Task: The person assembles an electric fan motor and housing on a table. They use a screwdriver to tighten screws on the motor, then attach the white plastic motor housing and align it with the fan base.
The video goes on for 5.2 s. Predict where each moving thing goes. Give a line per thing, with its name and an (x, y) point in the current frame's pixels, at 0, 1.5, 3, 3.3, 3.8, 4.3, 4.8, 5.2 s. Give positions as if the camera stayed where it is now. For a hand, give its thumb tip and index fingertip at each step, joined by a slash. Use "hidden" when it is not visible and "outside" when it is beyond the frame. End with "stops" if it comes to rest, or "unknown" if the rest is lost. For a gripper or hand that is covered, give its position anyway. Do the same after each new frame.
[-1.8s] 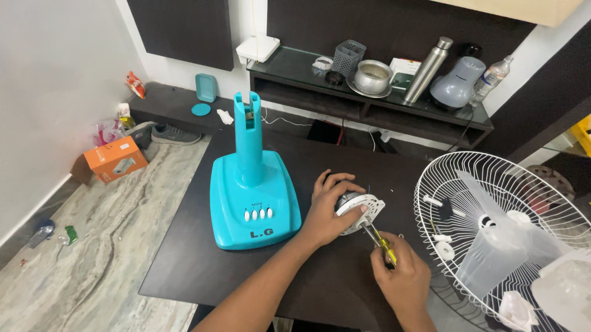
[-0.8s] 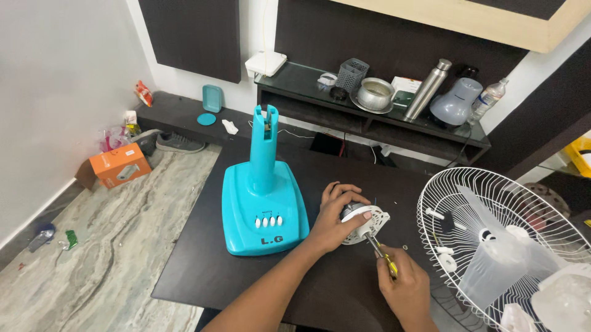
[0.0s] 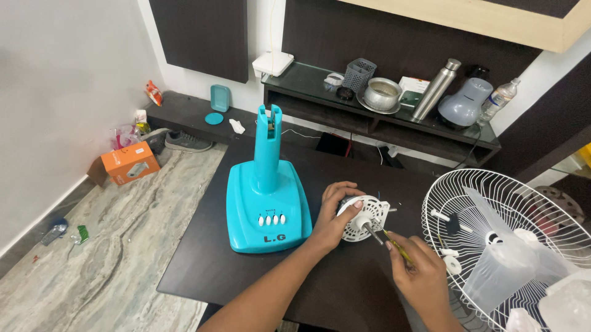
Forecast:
left hand: (360, 205)/(363, 198) (369, 222)/(366, 202) (350, 253)/(375, 196) (324, 223)/(344, 171) (305, 233)/(305, 201) (304, 235)/(304, 211) (315, 237)/(312, 195) (349, 240)/(349, 199)
right hand: (391, 247)/(389, 233) (398, 258)/(406, 246) (509, 274)/(522, 262) (384, 266)/(400, 230) (347, 234)/(372, 189) (387, 208)/(377, 196) (380, 209)/(374, 218) (371, 205)/(377, 208)

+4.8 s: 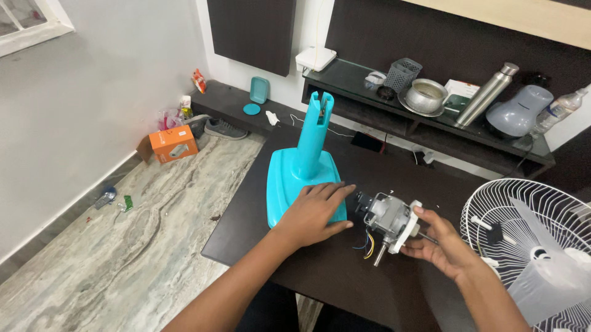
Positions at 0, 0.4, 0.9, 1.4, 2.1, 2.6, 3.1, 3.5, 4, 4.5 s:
fan motor with white plastic cover: (389, 217) (392, 217) (397, 211) (396, 206) stops
small white plastic gear disc: (492, 274) (492, 274) (492, 274) (492, 274) (492, 274) (492, 268) (484, 252) (387, 253) (412, 221) (425, 221)
left hand: (350, 226)/(352, 185) (383, 234)/(387, 194) (396, 230)/(383, 195) (402, 222)/(385, 173) (364, 233)/(360, 199) (359, 230)/(356, 203) (373, 230)/(372, 203) (354, 225)/(389, 227) (361, 222)/(368, 236) (382, 180)/(374, 170)
right hand: (417, 208)/(408, 218) (409, 203)/(413, 208) (545, 269)/(560, 262) outside (503, 283)/(508, 266) (487, 281)/(489, 267) (487, 266)/(486, 253) (393, 261)/(384, 251) (415, 231)/(412, 221) (424, 224)/(428, 219)

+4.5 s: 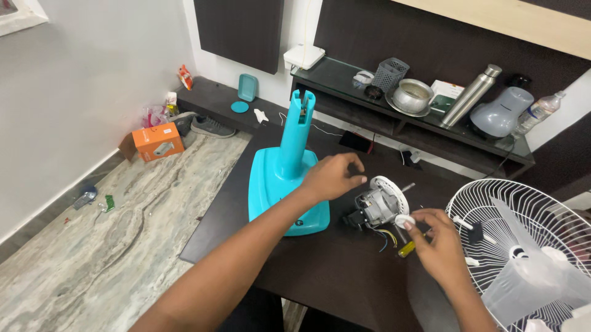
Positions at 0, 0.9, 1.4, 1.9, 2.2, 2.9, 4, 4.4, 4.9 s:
fan motor with white plastic cover: (378, 206) (384, 209) (391, 209) (385, 208) (383, 210) (383, 215) (372, 213) (369, 211) (386, 212)
small white plastic gear disc: (404, 221) (410, 220) (413, 225) (424, 236) (415, 238) (400, 241) (406, 236) (390, 238) (413, 227)
left hand: (364, 181)/(357, 171) (362, 225)/(385, 174) (371, 219)/(395, 201) (369, 221)/(385, 205) (367, 221)/(377, 207) (402, 199)/(381, 183) (356, 205)/(346, 199) (347, 201)/(346, 202) (362, 227)/(356, 229)
right hand: (406, 224)/(410, 219) (412, 222)/(412, 214) (416, 227)/(414, 224) (425, 239)/(427, 236) (414, 241)/(417, 238) (399, 248)/(403, 243) (405, 244)/(407, 231) (388, 243)/(391, 236) (404, 227)/(414, 222)

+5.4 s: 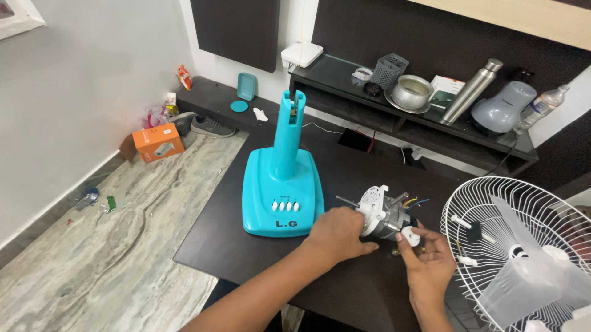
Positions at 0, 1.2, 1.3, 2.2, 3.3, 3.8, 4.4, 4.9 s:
fan motor with white plastic cover: (386, 215) (378, 208) (376, 207) (374, 206) (381, 216) (390, 216) stops
small white plastic gear disc: (410, 236) (411, 218) (410, 216) (405, 215) (405, 237) (403, 242) stops
left hand: (374, 249)/(354, 231) (363, 229)/(355, 187) (364, 228)/(355, 186) (364, 228)/(359, 182) (362, 231)/(379, 187) (364, 224)/(382, 193) (350, 176)/(373, 179) (326, 197)/(367, 190)
right hand: (400, 240)/(414, 231) (408, 230)/(419, 211) (406, 232)/(415, 211) (404, 233)/(412, 208) (385, 245)/(416, 209) (382, 244)/(417, 215) (417, 237)/(442, 213) (365, 241)/(359, 226)

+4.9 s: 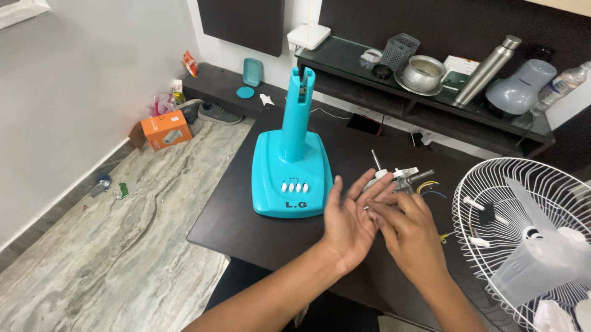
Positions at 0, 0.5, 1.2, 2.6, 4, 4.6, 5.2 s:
small metal screw: (367, 208) (382, 219) hidden (414, 221) stops
left hand: (334, 175)/(375, 168) (347, 178)/(387, 177) (411, 252)/(418, 180) (398, 237)/(396, 176) (404, 231)/(395, 177) (404, 232)/(394, 178) (401, 240)/(395, 180)
right hand: (374, 217)/(368, 203) (389, 223)/(388, 211) (440, 238)/(440, 228) (421, 231)/(421, 219) (417, 229)/(418, 211) (422, 228)/(420, 218) (421, 232)/(418, 222)

